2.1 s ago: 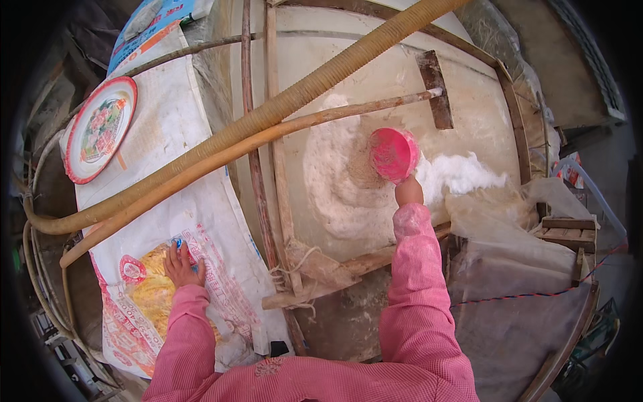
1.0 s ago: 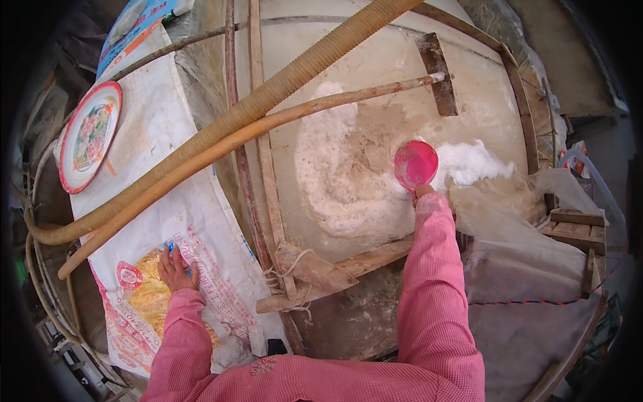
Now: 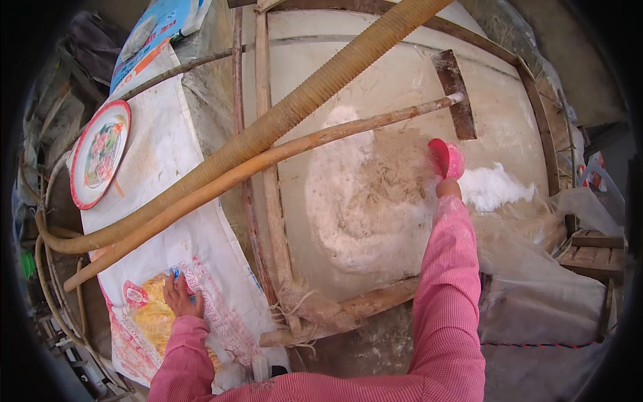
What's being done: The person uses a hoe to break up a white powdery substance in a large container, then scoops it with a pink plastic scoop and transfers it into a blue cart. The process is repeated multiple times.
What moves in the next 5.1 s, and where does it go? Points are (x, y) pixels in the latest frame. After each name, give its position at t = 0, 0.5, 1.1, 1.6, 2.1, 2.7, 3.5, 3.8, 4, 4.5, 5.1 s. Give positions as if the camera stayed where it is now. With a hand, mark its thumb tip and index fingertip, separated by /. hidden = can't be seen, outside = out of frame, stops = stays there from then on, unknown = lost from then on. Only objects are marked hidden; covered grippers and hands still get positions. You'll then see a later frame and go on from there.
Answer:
pink plastic scoop: (447, 160) (386, 182) (367, 212) (417, 266) outside outside outside outside outside outside (444, 234)
left hand: (196, 292)/(180, 275) (201, 288)/(183, 271) (202, 283)/(184, 267) (201, 271)/(184, 255) (180, 249)/(172, 233) unknown
right hand: (442, 177)/(446, 184) (375, 216)/(379, 222) (362, 250)/(367, 252) (391, 307)/(392, 317) outside outside outside outside outside outside (430, 270)/(429, 272)

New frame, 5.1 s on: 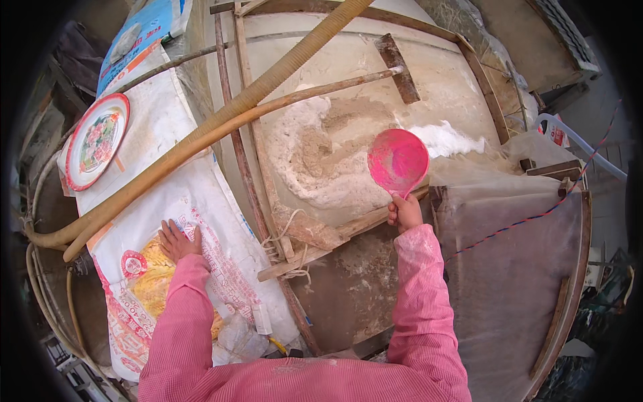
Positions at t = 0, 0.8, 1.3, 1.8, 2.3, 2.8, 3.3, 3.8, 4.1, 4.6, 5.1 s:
pink plastic scoop: (398, 162) (375, 108) (318, 148) (317, 164) (413, 166) outside outside outside outside outside outside
left hand: (196, 230)/(169, 220) (191, 246)/(166, 230) (196, 236)/(168, 224) (198, 229)/(170, 220) (192, 218)/(172, 203) (244, 293)/(252, 275) (321, 342)/(322, 327) (333, 373)/(334, 358) outside/(341, 390) outside (271, 353)/(274, 347)
right hand: (393, 194)/(393, 196) (367, 133)/(367, 137) (322, 178)/(325, 181) (325, 191)/(322, 196) (406, 209)/(399, 216) outside outside outside outside outside outside

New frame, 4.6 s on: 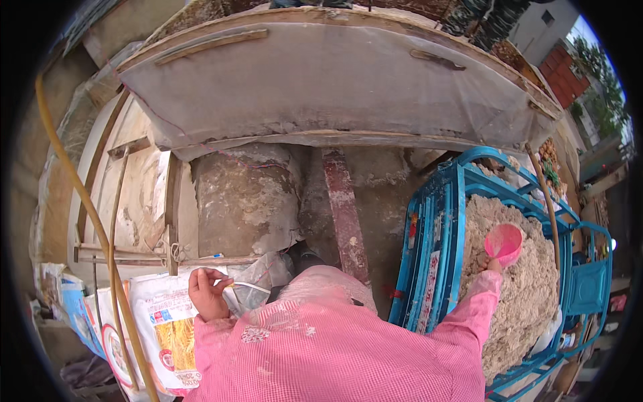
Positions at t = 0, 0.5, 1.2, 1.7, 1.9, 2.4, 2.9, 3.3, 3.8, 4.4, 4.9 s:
pink plastic scoop: (503, 244) (414, 155) (147, 202) (147, 194) (153, 173) (165, 141) (173, 150) (172, 194) (148, 229) (124, 205) (234, 133)
left hand: (199, 269)/(208, 271) (183, 288)/(186, 284) unknown
right hand: (488, 252)/(488, 256) (399, 164)/(397, 173) (159, 213)/(155, 220) (160, 207)/(156, 214) (165, 184)/(166, 187) (166, 140)/(170, 137) (185, 153)/(188, 151) (192, 194)/(192, 191) (159, 227)/(161, 224) (140, 202)/(141, 205) (263, 166)/(255, 174)

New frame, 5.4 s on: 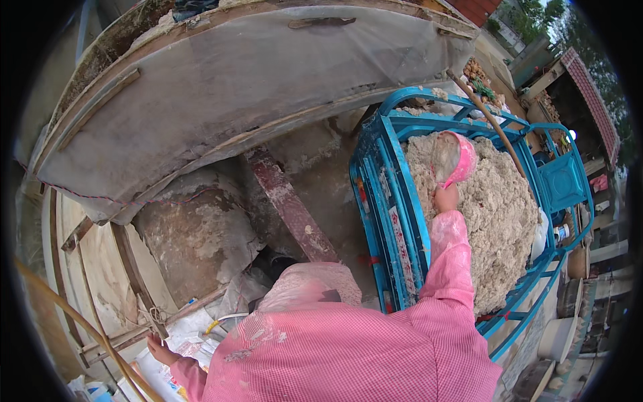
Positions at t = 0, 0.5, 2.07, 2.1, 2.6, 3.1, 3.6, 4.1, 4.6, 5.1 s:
pink plastic scoop: (454, 159) (478, 162) (127, 221) (121, 230) (101, 219) (126, 285) (124, 275) (106, 190) (109, 267) (101, 260)
left hand: (146, 337)/(149, 333) (139, 326)/(143, 321) (168, 371)/(170, 385) (169, 370)/(171, 385) (178, 370)/(177, 387) unknown
right hand: (436, 185)/(440, 185) (465, 198)/(476, 197) (151, 230)/(155, 232) (140, 237)/(144, 238) (103, 229)/(104, 222) (125, 267)/(126, 263) (123, 258)/(122, 253) (111, 201)/(115, 194) (121, 260)/(117, 255) (115, 266)/(114, 260)

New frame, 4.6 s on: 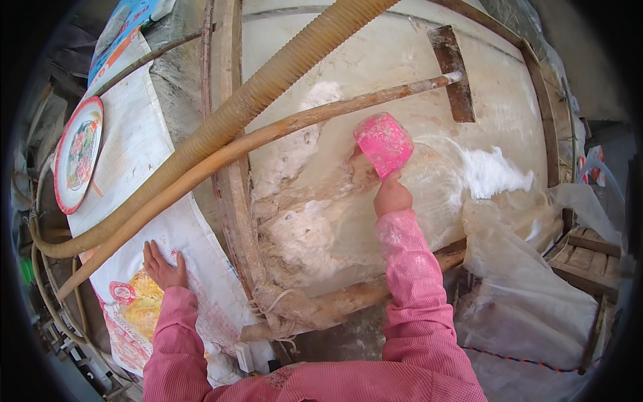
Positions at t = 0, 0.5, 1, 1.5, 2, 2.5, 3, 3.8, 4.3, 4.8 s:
pink plastic scoop: (384, 145) (400, 123) (326, 99) (347, 217) (382, 184) (373, 138) (390, 119) (346, 200) (368, 228) (322, 135)
long wooden hoe: (246, 144) (246, 144) (246, 144) (246, 144) (246, 144) (246, 144) (246, 144) (246, 144) (249, 191) (193, 128)
right hand: (387, 191)/(397, 181) (380, 154)/(389, 154) (334, 138)/(343, 137) (372, 254)/(379, 247) (374, 233)/(381, 225) (368, 184)/(377, 180) (369, 152)/(380, 149) (371, 245)/(376, 234) (364, 281)/(374, 275) (325, 188)/(334, 180)

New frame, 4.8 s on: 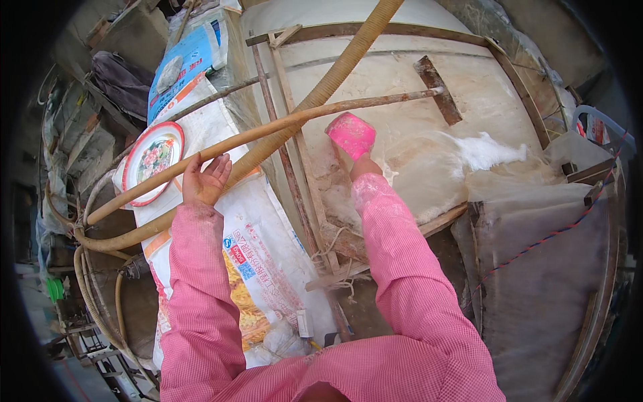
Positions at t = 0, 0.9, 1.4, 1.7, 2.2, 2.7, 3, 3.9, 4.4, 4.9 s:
pink plastic scoop: (352, 136) (430, 161) (361, 193) (354, 203) (398, 197) outside outside outside outside outside
long wooden hoe: (281, 124) (292, 142) stops
left hand: (199, 156)/(206, 152) (257, 227)/(235, 214) unknown
right hand: (359, 169)/(364, 165) (417, 155)/(422, 145) (375, 219)/(380, 216) (375, 225)/(375, 227) (410, 239)/(412, 243) outside outside outside outside outside

